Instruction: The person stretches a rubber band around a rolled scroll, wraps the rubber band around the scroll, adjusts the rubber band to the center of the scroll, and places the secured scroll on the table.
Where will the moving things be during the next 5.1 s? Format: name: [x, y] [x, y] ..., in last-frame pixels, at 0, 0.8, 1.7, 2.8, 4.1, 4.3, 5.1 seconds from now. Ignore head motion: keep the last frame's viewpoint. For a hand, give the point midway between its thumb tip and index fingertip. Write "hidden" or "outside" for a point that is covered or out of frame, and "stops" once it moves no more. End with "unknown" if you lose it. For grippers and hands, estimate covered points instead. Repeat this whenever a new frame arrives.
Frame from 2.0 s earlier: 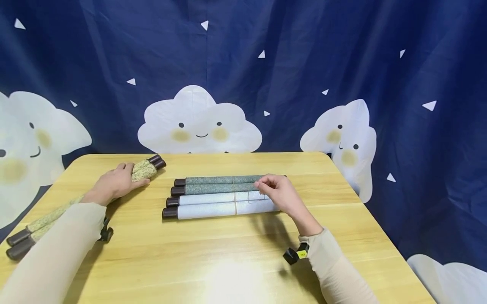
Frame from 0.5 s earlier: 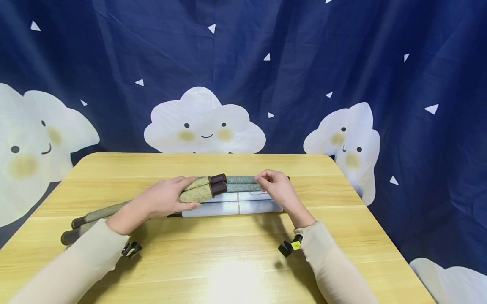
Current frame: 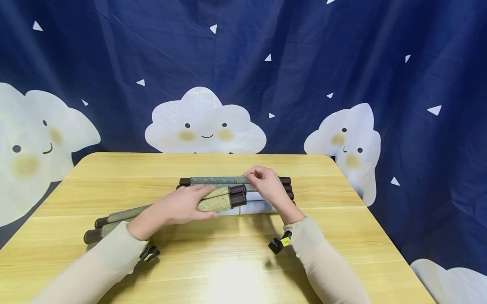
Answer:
yellow-green patterned scroll: [167, 213] [174, 210] [184, 221] [181, 209] [174, 216] [175, 217] [173, 213]
thin rubber band: [246, 186] [230, 186] [243, 204] [235, 190] [233, 203] [232, 206] [238, 192]
left hand: [215, 201] [218, 191] [232, 212] [224, 191] [224, 198] [224, 197] [222, 188]
right hand: [243, 177] [225, 205] [230, 190] [224, 218] [207, 251] [202, 262] [256, 196]

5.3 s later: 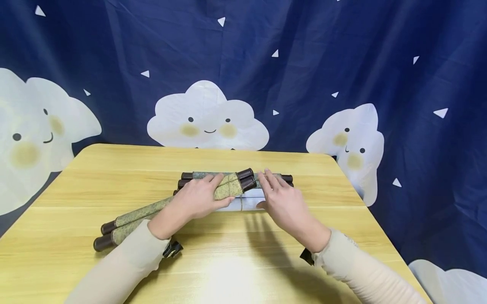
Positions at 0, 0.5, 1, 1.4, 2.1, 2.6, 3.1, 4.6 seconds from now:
yellow-green patterned scroll: [177, 208] [187, 205] [189, 203] [191, 206] [190, 204] [189, 203] [191, 209] [190, 218]
thin rubber band: [243, 189] [247, 196] [247, 202] [246, 210] [243, 208] [245, 201] [242, 201] [240, 207]
left hand: [228, 186] [233, 198] [233, 202] [235, 207] [231, 205] [233, 203] [238, 206] [241, 209]
right hand: [255, 190] [252, 202] [251, 207] [244, 210] [239, 212] [245, 192] [249, 189] [251, 196]

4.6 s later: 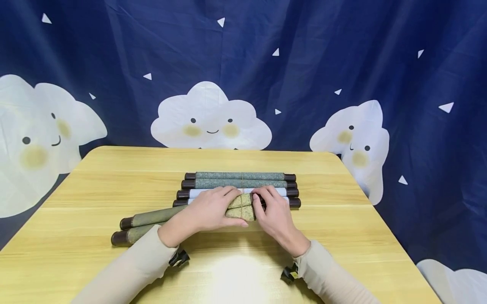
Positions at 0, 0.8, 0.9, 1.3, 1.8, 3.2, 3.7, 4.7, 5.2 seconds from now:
yellow-green patterned scroll: [192, 217] [193, 215] [194, 215] [194, 217] [199, 213] [201, 212] [205, 209] stops
thin rubber band: [241, 206] [238, 205] [237, 206] [237, 208] [236, 205] [234, 207] [233, 203] [230, 203] [228, 206]
left hand: [242, 208] [240, 206] [239, 206] [244, 209] [237, 205] [242, 204] [236, 203] [232, 204] [238, 203]
right hand: [253, 195] [255, 194] [255, 194] [255, 195] [259, 191] [260, 192] [264, 189] stops

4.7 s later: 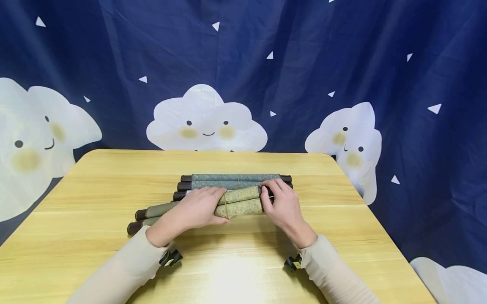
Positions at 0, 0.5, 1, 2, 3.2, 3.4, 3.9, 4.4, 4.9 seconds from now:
thin rubber band: [226, 204] [224, 207] [222, 207] [219, 211] [212, 212] stops
left hand: [228, 206] [233, 204] [226, 206] [227, 209] [215, 210] [220, 209] [214, 210] [222, 208] [213, 211]

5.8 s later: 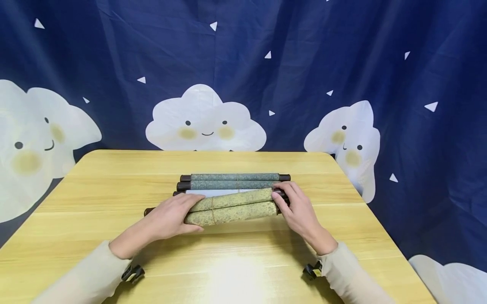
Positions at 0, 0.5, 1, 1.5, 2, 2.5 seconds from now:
yellow-green patterned scroll: [215, 210] [226, 209] [235, 212] [238, 218] [236, 222] hidden
thin rubber band: [212, 210] [223, 209] [235, 212] [241, 218] [238, 222] hidden
left hand: [201, 213] [212, 211] [223, 215] [229, 220] [225, 226] unknown
right hand: [272, 191] [279, 204] [287, 210] [290, 217] [286, 222] unknown

